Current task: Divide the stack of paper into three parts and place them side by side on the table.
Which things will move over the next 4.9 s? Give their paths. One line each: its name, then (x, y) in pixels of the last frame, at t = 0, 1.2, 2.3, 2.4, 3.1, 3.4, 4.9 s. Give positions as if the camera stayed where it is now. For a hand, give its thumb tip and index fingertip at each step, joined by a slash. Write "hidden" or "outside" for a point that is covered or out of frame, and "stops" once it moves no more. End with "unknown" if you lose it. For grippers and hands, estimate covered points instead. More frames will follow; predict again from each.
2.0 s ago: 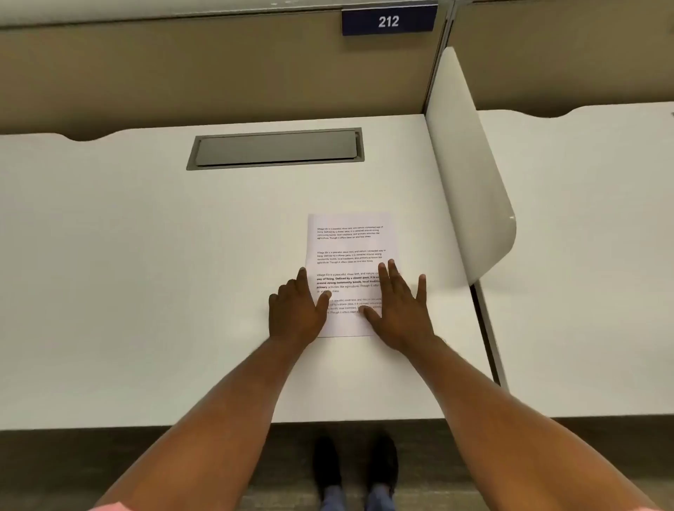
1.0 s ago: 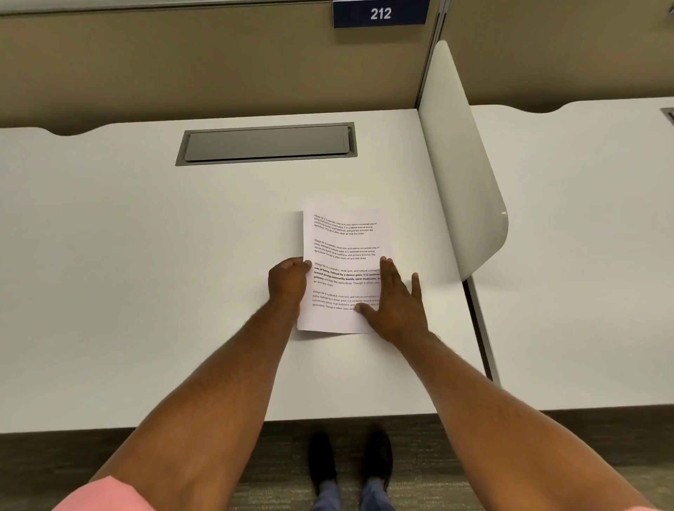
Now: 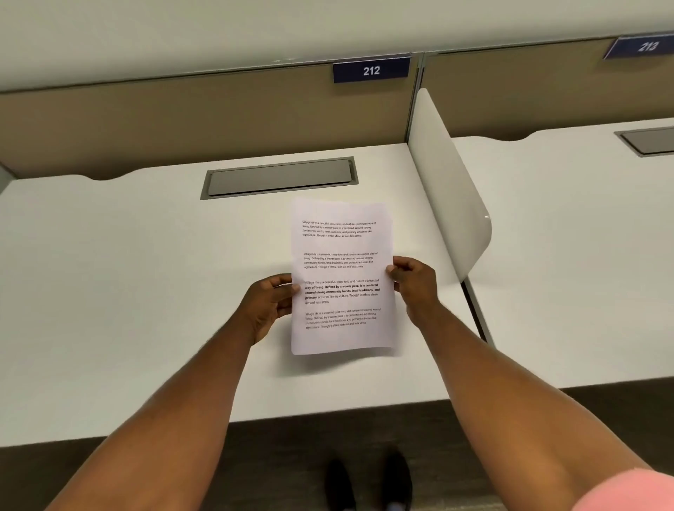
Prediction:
printed white paper sheets: (342, 276) (372, 257) stops
printed white paper sheets: hidden (301, 264) (263, 222) (258, 222) (238, 259) (260, 258) (271, 264)
printed white paper sheets: hidden hidden hidden hidden hidden (194, 264) (146, 221)
left hand: (299, 288)/(304, 281) (282, 252)/(278, 253) (234, 207)/(245, 202) (217, 205)/(232, 201) (189, 261)/(186, 261) (187, 261)/(182, 261) (120, 211)/(128, 211)
right hand: (389, 272)/(387, 264) (414, 239)/(410, 233) (314, 222)/(307, 229) (293, 223)/(285, 230) (269, 245)/(271, 250) (287, 242)/(287, 246) (202, 226)/(223, 213)

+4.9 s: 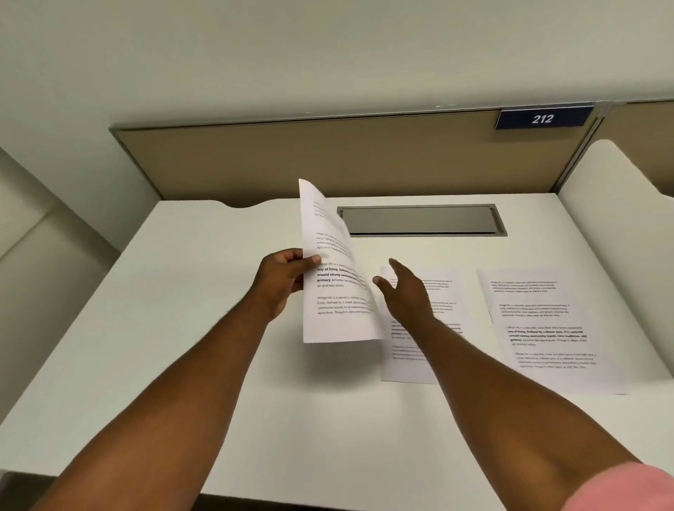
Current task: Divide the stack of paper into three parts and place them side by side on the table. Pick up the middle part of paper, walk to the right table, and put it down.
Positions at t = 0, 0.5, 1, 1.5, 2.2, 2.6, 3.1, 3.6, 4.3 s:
printed white paper sheets: (427, 321) (427, 321) (427, 321) (427, 321) (427, 321) (427, 321) (427, 321) (426, 324) (429, 302)
printed white paper sheets: (336, 272) (299, 293) (305, 313) stops
left hand: (317, 260)/(317, 258) (260, 287)/(260, 289) (270, 306)/(259, 311) (266, 311)/(256, 312) (305, 312)/(290, 275) (357, 314)/(332, 279) (396, 328)/(367, 308) (396, 314)/(383, 320) (394, 306)/(394, 299)
right hand: (374, 277)/(389, 263) (341, 291)/(347, 282) (338, 307)/(345, 299) (336, 313)/(345, 303) (348, 315)/(376, 285) (408, 318)/(433, 288) (453, 328)/(469, 303) (454, 319)/(472, 297) (468, 302)/(476, 294)

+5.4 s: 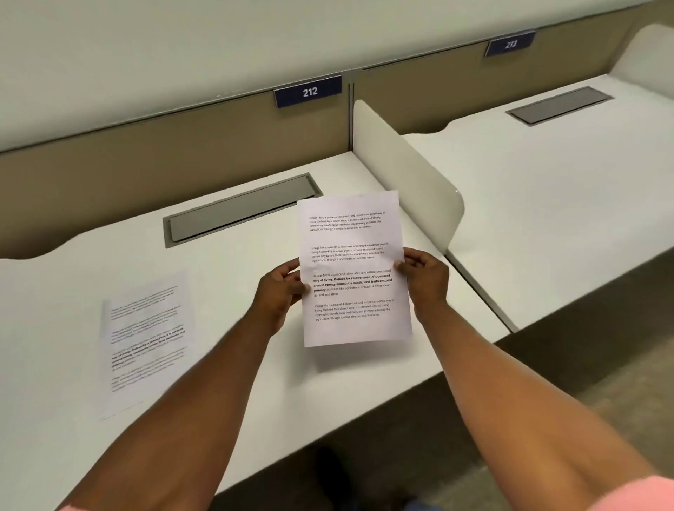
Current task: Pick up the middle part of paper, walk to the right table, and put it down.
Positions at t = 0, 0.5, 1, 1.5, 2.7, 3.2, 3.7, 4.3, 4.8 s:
printed white paper sheets: (353, 269) (516, 343) outside outside outside outside outside outside outside
left hand: (309, 296)/(312, 267) (463, 351)/(466, 321) (640, 349)/(640, 327) outside outside outside outside outside outside
right hand: (399, 271)/(403, 256) (582, 356)/(593, 348) outside outside outside outside outside outside outside

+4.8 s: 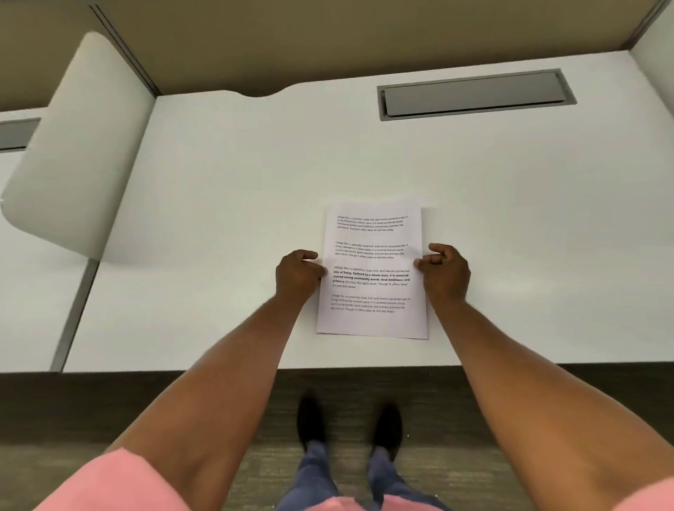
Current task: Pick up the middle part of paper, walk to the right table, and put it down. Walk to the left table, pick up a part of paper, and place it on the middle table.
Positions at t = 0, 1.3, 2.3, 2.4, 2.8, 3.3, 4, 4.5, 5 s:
left hand: (324, 277)/(319, 263) (349, 276)/(326, 246) (155, 353)/(93, 333) (109, 378)/(41, 364) outside outside outside outside outside
right hand: (420, 262)/(429, 249) (411, 266)/(425, 239) (215, 320)/(223, 263) (173, 339)/(179, 281) outside outside outside outside outside

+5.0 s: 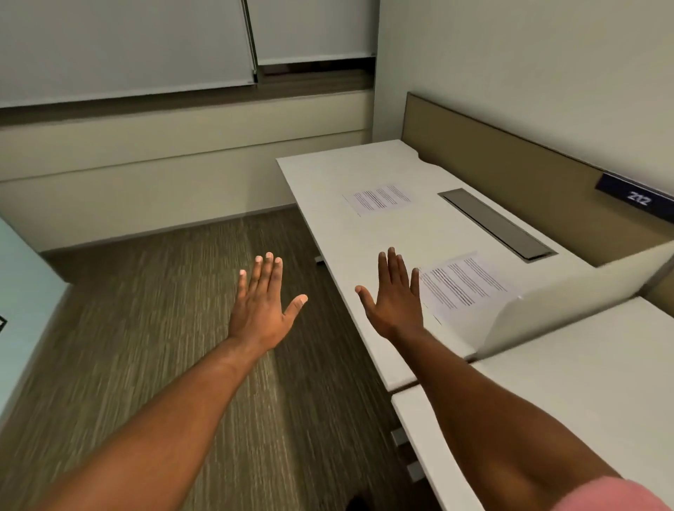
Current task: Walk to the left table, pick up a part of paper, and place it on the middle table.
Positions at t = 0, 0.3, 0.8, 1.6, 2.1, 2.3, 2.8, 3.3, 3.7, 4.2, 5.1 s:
printed white paper sheets: (378, 199) (378, 199) (378, 199) (378, 199) (378, 199) (380, 199) (383, 194) (389, 174) (396, 168) (410, 198) (519, 457)
left hand: (301, 289)/(273, 254) (297, 223)/(276, 200) (315, 172)/(306, 160) (370, 182)/(370, 176) (379, 179)/(373, 181) (381, 180)/(372, 189) (379, 181)/(382, 181) (379, 163)/(382, 160) (384, 155)/(390, 157) (401, 184)/(404, 185) (505, 392)/(505, 393)
right hand: (361, 281)/(385, 250) (346, 221)/(365, 200) (352, 189)/(372, 184) (388, 195)/(407, 193) (384, 202)/(404, 199) (384, 203)/(404, 197) (390, 200)/(409, 199) (395, 188)/(415, 192) (404, 181)/(414, 182) (415, 218)/(425, 219) outside

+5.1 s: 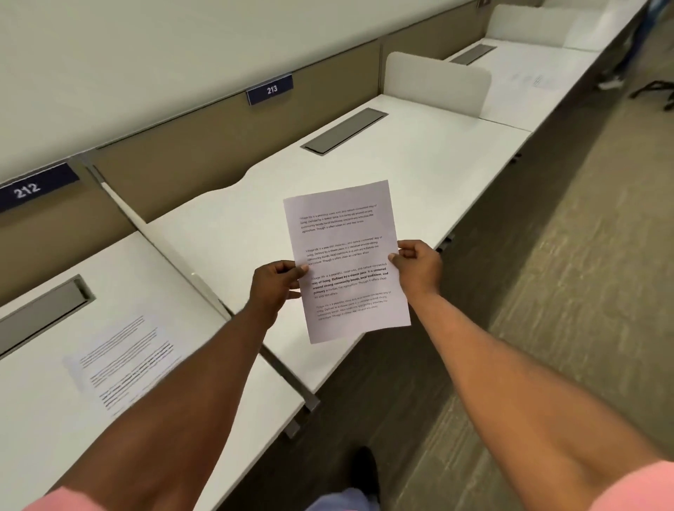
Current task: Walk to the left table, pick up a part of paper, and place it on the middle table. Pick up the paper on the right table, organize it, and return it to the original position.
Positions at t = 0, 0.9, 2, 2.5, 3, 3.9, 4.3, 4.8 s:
printed white paper sheets: (347, 261) (424, 183) (413, 194) (412, 195) (402, 191) stops
left hand: (306, 270)/(306, 271) (405, 188)/(401, 194) (401, 195)/(400, 197) (399, 194)/(385, 196) (396, 188)/(386, 191) (418, 178)/(381, 184) (409, 206)/(368, 221) (359, 305)/(300, 340)
right hand: (394, 256)/(398, 248) (453, 164)/(452, 161) (429, 174)/(423, 171) (429, 173)/(421, 168) (427, 170)/(420, 169) (419, 168)/(396, 154) (409, 196)/(378, 179) (358, 268)/(318, 242)

